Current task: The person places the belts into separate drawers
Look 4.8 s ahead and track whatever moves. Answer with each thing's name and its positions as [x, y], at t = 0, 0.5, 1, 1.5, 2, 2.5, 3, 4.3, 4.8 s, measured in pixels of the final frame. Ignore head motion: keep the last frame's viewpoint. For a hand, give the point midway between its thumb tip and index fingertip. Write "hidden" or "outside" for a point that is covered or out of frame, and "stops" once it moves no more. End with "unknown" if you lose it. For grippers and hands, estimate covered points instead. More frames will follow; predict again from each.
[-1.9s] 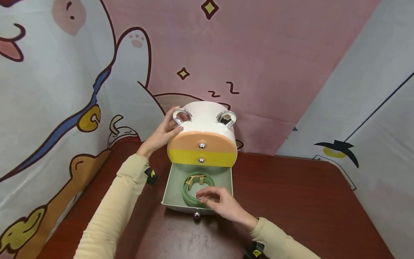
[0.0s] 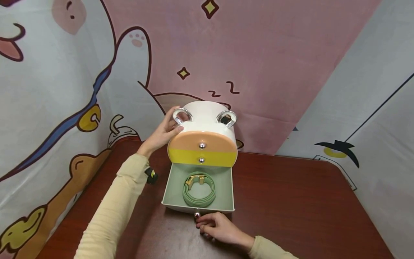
pale green drawer with silver knob: [198, 193] [198, 193] [199, 190] [201, 187] [201, 184] [202, 181] [201, 178] [201, 172] [201, 170]
right hand: [202, 226] [200, 221] [201, 214] [203, 210] [204, 203] [204, 198] [203, 191] [203, 180] [203, 177]

